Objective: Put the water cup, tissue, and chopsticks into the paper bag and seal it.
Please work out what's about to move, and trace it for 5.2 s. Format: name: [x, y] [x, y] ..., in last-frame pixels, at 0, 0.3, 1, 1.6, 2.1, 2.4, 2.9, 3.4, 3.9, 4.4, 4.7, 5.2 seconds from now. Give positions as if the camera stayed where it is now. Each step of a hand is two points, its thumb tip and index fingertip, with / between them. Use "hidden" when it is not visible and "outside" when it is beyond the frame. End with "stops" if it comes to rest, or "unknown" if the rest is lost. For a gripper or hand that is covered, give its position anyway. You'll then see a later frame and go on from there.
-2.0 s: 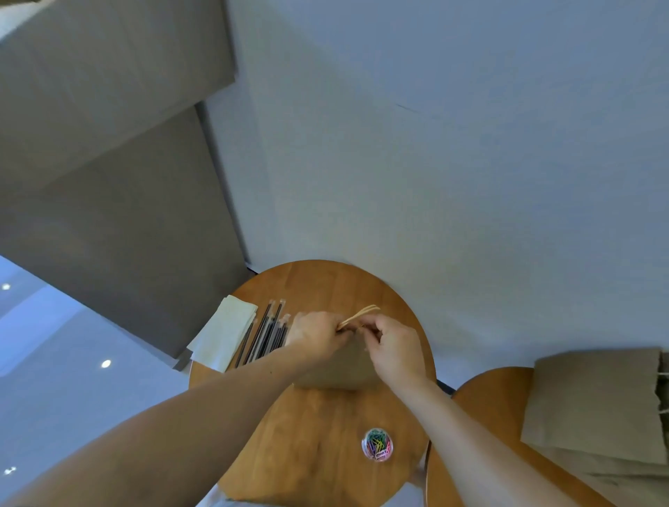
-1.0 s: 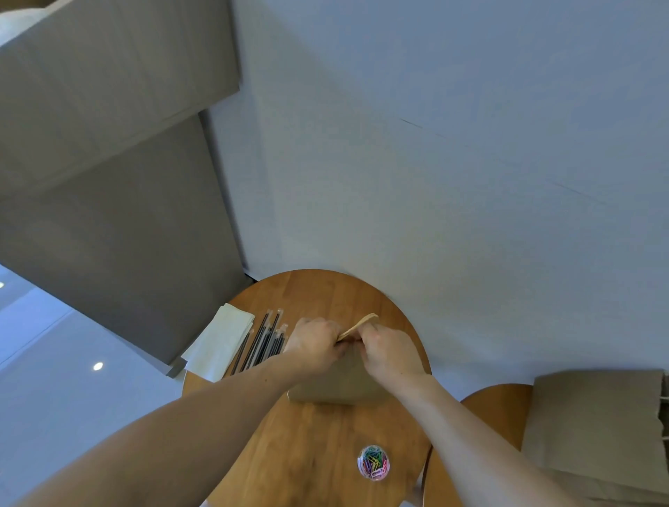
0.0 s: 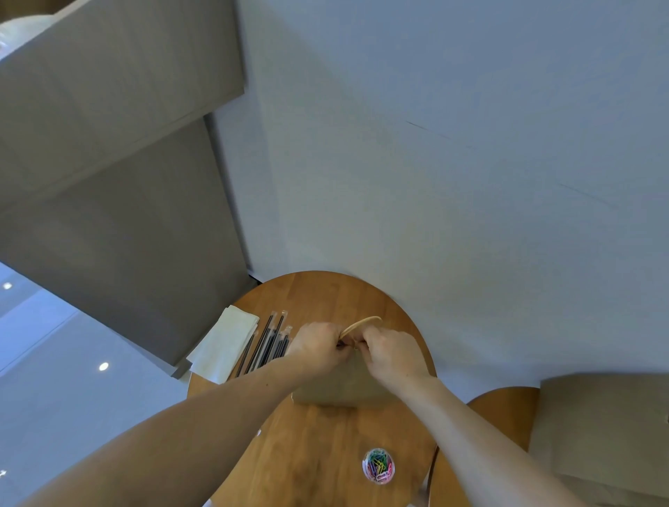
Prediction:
brown paper bag: [342, 382] [343, 381] [345, 381] [342, 383] [349, 377] [343, 374] [235, 305] outside outside outside outside outside
yellow paper clip: hidden hidden hidden hidden [351, 352] [341, 342] [246, 233] outside hidden outside outside outside
left hand: [345, 344]/[337, 352] [344, 344]/[335, 353] [352, 341]/[345, 348] [346, 344]/[341, 350] [308, 361]/[310, 347] [296, 348]/[294, 351] [171, 255]/[175, 254] unknown
right hand: [361, 338]/[357, 337] [366, 340]/[360, 339] [362, 344]/[364, 351] [358, 346]/[352, 345] [391, 372]/[397, 341] [391, 352]/[390, 357] [329, 251]/[328, 257] outside outside outside outside outside

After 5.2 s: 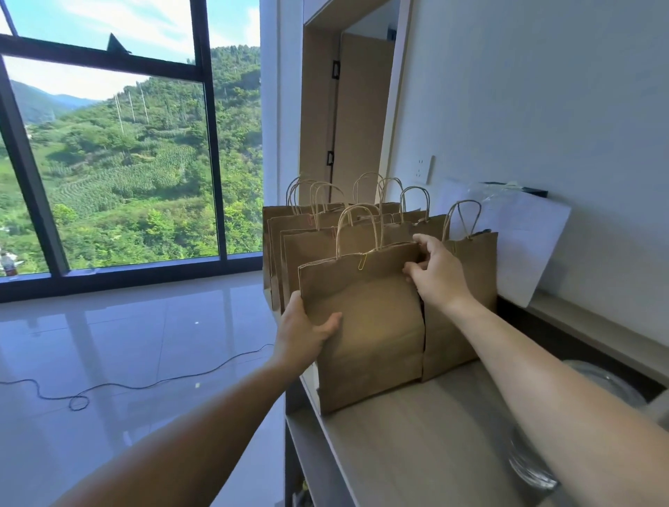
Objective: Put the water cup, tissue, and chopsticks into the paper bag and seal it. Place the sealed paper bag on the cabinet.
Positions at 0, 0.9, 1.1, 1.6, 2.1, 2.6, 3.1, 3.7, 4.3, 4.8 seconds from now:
brown paper bag: [365, 325] [360, 301] stops
left hand: [340, 315]/[319, 294] [436, 388]/[396, 316] [592, 493]/[527, 378] unknown
right hand: [407, 264]/[412, 238] [522, 433]/[542, 383] outside unknown

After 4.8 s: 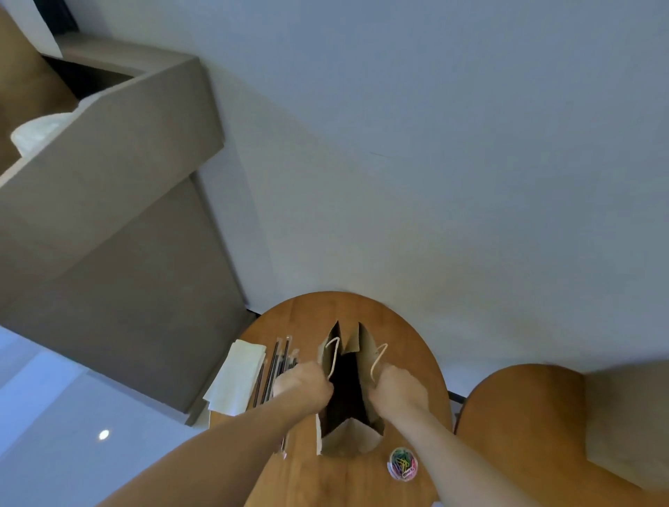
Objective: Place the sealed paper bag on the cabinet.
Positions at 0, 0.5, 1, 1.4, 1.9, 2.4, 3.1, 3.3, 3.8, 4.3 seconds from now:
brown paper bag: [350, 395] [353, 377] [334, 367] [334, 367] [334, 367] [334, 367] [334, 367] [334, 367] [334, 367] [341, 382]
clear lidded water cup: [40, 133] [40, 133] [40, 133] [40, 133] [40, 133] [53, 160] [28, 22] [147, 66] [366, 277] [360, 297]
left hand: [325, 378]/[317, 384] [327, 366]/[314, 372] [301, 317]/[293, 281] [237, 206]/[233, 161] outside outside [14, 60]/[17, 14] [99, 72]/[109, 26] [328, 294]/[333, 260] [335, 389]/[326, 341]
right hand: [371, 382]/[376, 382] [364, 378]/[379, 361] [373, 324]/[372, 293] [279, 218]/[281, 188] [33, 117]/[44, 76] [28, 176]/[36, 125] [26, 30]/outside [143, 76]/outside [354, 286]/[375, 224] [350, 306]/[366, 250]

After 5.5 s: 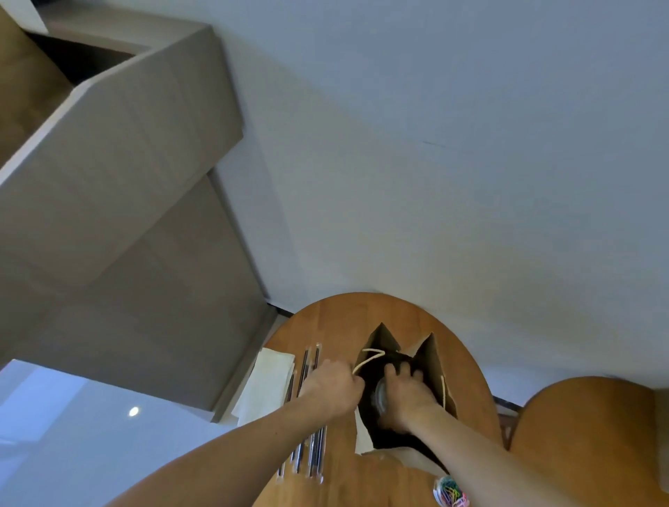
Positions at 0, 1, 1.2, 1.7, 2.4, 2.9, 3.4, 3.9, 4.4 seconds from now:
clear lidded water cup: [388, 397] [394, 410] stops
white tissue: hidden hidden hidden [257, 386] [265, 387] [264, 386] [268, 399] [278, 390] [298, 347]
wrapped black chopsticks: hidden hidden hidden hidden hidden hidden [323, 421] [324, 412] [303, 347]
left hand: [357, 374]/[354, 387] [366, 407]/[357, 368] [312, 372]/[313, 357] [245, 376]/[248, 366] [240, 381]/[242, 375] [252, 377]/[247, 366] [266, 386]/[268, 388] [274, 377]/[274, 380] [291, 342]/[303, 327]
right hand: [380, 418]/[387, 368] [389, 368]/[388, 357] [348, 335]/[340, 320] [277, 393]/[279, 401] [285, 386]/[289, 393] [277, 391]/[280, 392] [326, 412]/[330, 410] [321, 411]/[326, 413] [301, 354]/[302, 350]

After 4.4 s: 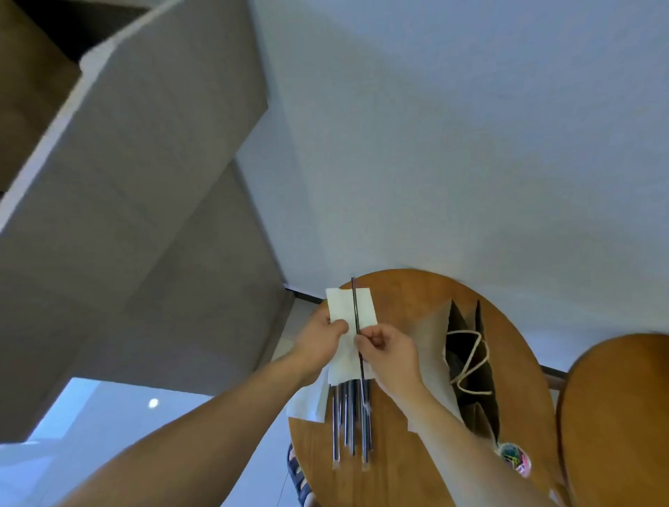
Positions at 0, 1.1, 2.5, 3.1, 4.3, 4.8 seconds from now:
brown paper bag: [458, 371] [458, 371] [455, 377] [452, 385] [456, 385] [461, 379]
white tissue: [351, 332] [530, 247] [433, 377] [462, 380] hidden hidden
wrapped black chopsticks: [358, 332] [525, 249] [443, 386] [459, 389] hidden hidden
left hand: [344, 328]/[352, 312] [437, 325]/[432, 288] [423, 362]/[419, 378] [444, 368]/[441, 383] [457, 356]/[451, 367] [461, 349]/[465, 352]
right hand: [355, 340]/[357, 336] [511, 253]/[520, 254] [441, 366]/[439, 371] [480, 318]/[474, 313] [497, 354]/[494, 354] [533, 356]/[526, 342]

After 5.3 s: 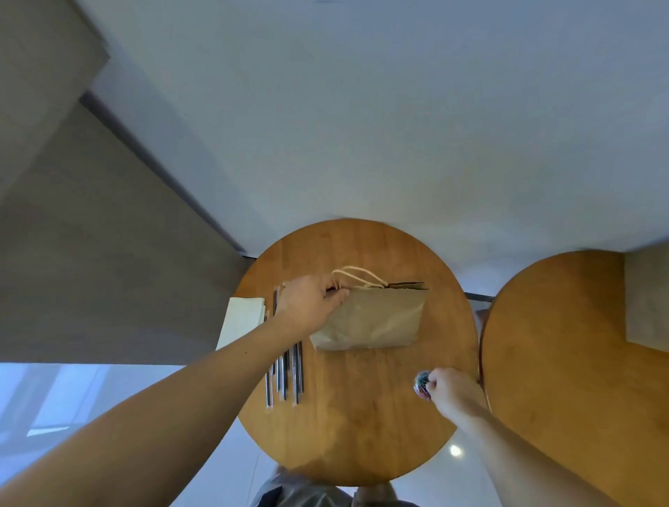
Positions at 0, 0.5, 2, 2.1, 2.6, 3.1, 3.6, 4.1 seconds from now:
brown paper bag: [370, 316] [373, 315] [349, 325] [347, 325] [347, 326] [347, 326] [346, 323] [349, 320]
small paper clip: hidden hidden [354, 289] [351, 289] [354, 289] [355, 290] [348, 280] [347, 272]
left hand: [345, 288]/[349, 291] [344, 289]/[345, 290] [344, 285]/[342, 292] [345, 284]/[342, 290] [346, 285]/[345, 292] [346, 284]/[346, 288] [344, 280]/[344, 279] [344, 276]/[345, 282]
right hand: [434, 378]/[432, 386] [422, 380]/[424, 385] [360, 292]/[355, 296] [358, 292]/[354, 297] [356, 295]/[359, 297] [352, 297]/[352, 274] [354, 285]/[347, 280] [353, 273]/[348, 269]

